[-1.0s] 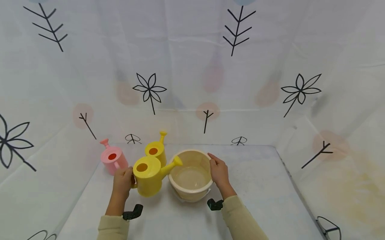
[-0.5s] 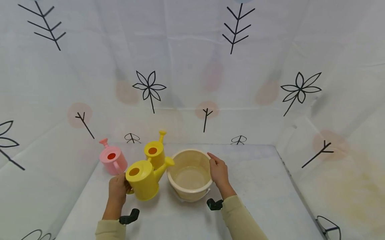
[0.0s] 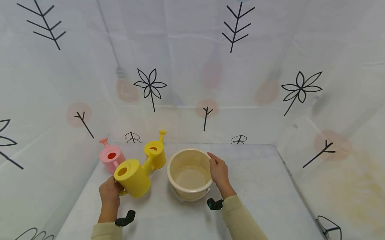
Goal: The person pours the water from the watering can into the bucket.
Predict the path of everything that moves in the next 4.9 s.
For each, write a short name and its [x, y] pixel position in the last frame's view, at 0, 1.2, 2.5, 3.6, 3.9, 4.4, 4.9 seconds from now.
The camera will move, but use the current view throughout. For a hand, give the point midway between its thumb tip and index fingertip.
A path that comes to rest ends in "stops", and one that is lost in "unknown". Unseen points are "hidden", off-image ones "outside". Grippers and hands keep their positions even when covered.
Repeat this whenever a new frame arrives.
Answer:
yellow watering can: [134, 178] [131, 160] [134, 152] stops
left hand: [121, 181] [129, 168] [139, 160] [123, 165] [118, 164] stops

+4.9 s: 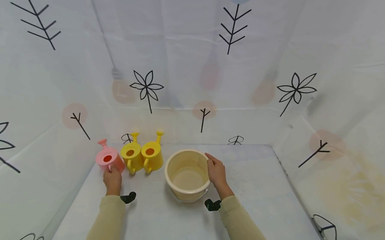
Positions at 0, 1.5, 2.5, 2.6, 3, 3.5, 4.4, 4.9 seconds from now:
pink watering can: [110, 161] [113, 174] [123, 172] [124, 172] [132, 172] [142, 173] [149, 171] [150, 170]
left hand: [114, 166] [107, 188] [110, 181] [112, 180] [120, 175] [130, 173] [140, 169] [144, 164]

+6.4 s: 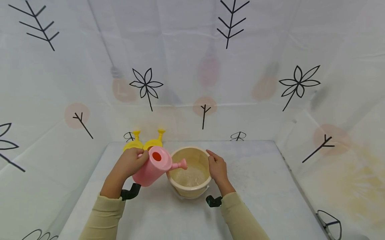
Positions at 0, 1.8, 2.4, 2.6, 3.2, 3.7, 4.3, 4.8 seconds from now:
right hand: [215, 153] [211, 221] [213, 158] [213, 156] stops

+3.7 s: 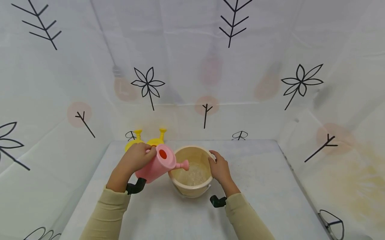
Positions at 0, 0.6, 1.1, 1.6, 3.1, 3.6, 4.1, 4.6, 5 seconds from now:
left hand: [157, 155] [157, 154] [158, 154] [158, 154] [163, 152] [163, 152] [163, 151] [165, 151] [166, 149]

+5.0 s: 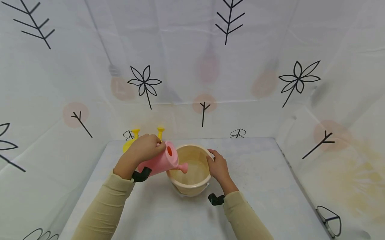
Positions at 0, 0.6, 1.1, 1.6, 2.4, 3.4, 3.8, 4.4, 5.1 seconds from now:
left hand: [164, 149] [165, 149] [167, 149] [169, 149] [171, 148] [172, 146] stops

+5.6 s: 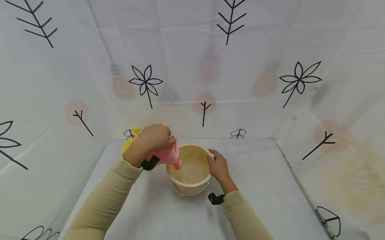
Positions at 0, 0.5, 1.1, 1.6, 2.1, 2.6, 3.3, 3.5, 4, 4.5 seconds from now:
pink watering can: [166, 153] [168, 152] [168, 150] [166, 150] [161, 153] [157, 154] [150, 158] [148, 160] [146, 163] [139, 165]
left hand: [173, 141] [175, 140] [176, 139] [171, 140] [160, 144] [149, 149] [140, 156] [138, 158] [136, 162] [127, 165]

